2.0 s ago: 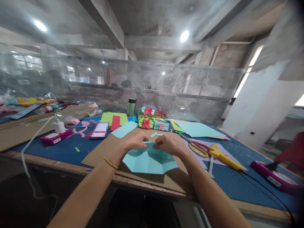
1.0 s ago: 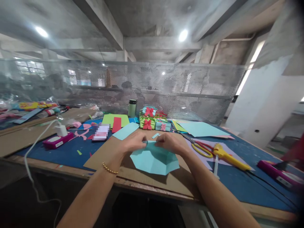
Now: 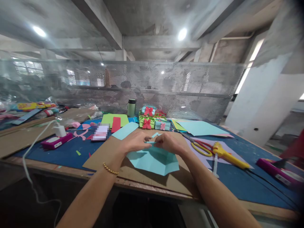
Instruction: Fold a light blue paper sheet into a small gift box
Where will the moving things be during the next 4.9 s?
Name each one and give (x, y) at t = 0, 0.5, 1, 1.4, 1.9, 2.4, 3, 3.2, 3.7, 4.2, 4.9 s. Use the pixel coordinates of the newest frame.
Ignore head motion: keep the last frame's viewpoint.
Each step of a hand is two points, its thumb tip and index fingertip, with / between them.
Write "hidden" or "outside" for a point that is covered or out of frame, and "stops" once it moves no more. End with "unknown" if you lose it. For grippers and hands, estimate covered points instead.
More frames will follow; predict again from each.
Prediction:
left hand: (149, 145)/(152, 144) (149, 145)/(146, 147) (151, 145)/(142, 146) (149, 145)/(142, 144) (147, 147)/(143, 145) (149, 148)/(142, 144) (152, 145)/(142, 143) (151, 145)/(142, 143) (150, 148)/(144, 149) stops

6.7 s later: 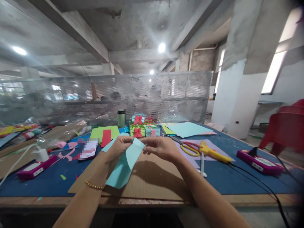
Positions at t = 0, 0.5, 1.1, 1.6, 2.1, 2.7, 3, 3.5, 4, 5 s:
creased light blue paper sheet: (126, 163) (132, 158) (133, 158) (135, 163) (129, 167) (128, 171) stops
left hand: (137, 145)/(138, 145) (137, 140)/(141, 139) (140, 140)/(142, 143) (141, 144)/(144, 144) (140, 146)/(143, 148) (139, 149)/(141, 155) (142, 149)/(140, 156) (141, 149)/(143, 152) (139, 149)/(141, 151) (139, 150)/(139, 155)
right hand: (143, 150)/(137, 144) (143, 144)/(140, 144) (146, 138)/(145, 142) (147, 144)/(143, 145) (142, 144)/(143, 147) (140, 149)/(143, 151) (141, 148)/(144, 150) (141, 149)/(145, 152) (142, 152)/(145, 155) (144, 149)/(144, 153)

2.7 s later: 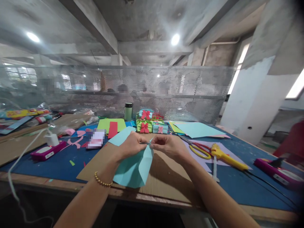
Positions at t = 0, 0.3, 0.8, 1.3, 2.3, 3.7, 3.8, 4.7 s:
creased light blue paper sheet: (136, 167) (135, 166) (133, 164) (132, 164) (134, 165) (133, 161) (133, 161) (139, 162)
right hand: (150, 146)/(152, 148) (151, 145)/(154, 147) (151, 146)/(154, 150) (151, 149)/(154, 152) (154, 146)/(153, 150) (151, 145)/(152, 150) (151, 146)/(153, 150) (156, 141)/(158, 147)

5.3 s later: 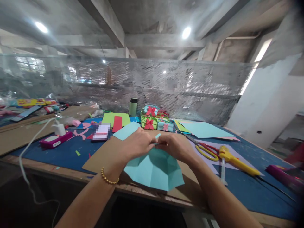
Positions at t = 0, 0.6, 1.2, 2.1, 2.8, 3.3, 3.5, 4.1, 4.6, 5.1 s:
creased light blue paper sheet: (154, 169) (158, 170) (172, 162) (172, 168) (173, 168) (173, 168) (174, 167) (177, 163) stops
right hand: (159, 146)/(160, 148) (157, 144)/(158, 148) (161, 137)/(161, 143) (160, 139)/(159, 143) (160, 142)/(160, 146) (161, 142)/(161, 146) (162, 140)/(162, 144) (165, 137)/(164, 139) stops

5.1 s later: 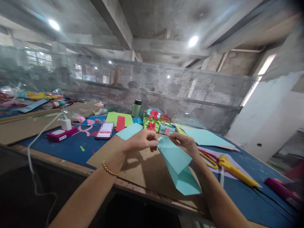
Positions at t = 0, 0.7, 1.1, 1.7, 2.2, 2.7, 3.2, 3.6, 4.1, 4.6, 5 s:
creased light blue paper sheet: (179, 165) (178, 166) (179, 166) (180, 166) (172, 182) (160, 174) (158, 168) (155, 165) (156, 167) (169, 169) (177, 164)
left hand: (160, 144)/(157, 146) (160, 140)/(156, 145) (162, 139)/(156, 146) (164, 143)/(167, 132) (154, 150)/(153, 152) (154, 149)/(156, 149) (155, 149)/(155, 148) (153, 149)/(153, 148) (157, 152)/(155, 150) unknown
right hand: (168, 139)/(167, 141) (168, 142)/(166, 143) (169, 141)/(167, 143) (168, 142)/(166, 142) (158, 149)/(158, 155) (167, 147)/(167, 151) (173, 149)/(171, 154) (168, 149)/(165, 151) (168, 149)/(166, 152) (169, 147)/(166, 150) (169, 144)/(164, 147)

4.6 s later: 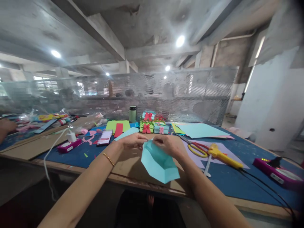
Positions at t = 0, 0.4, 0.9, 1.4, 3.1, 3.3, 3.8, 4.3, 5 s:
creased light blue paper sheet: (158, 162) (163, 156) (163, 158) (162, 160) (159, 156) stops
right hand: (157, 143)/(155, 146) (156, 141)/(153, 144) (151, 142)/(151, 146) unknown

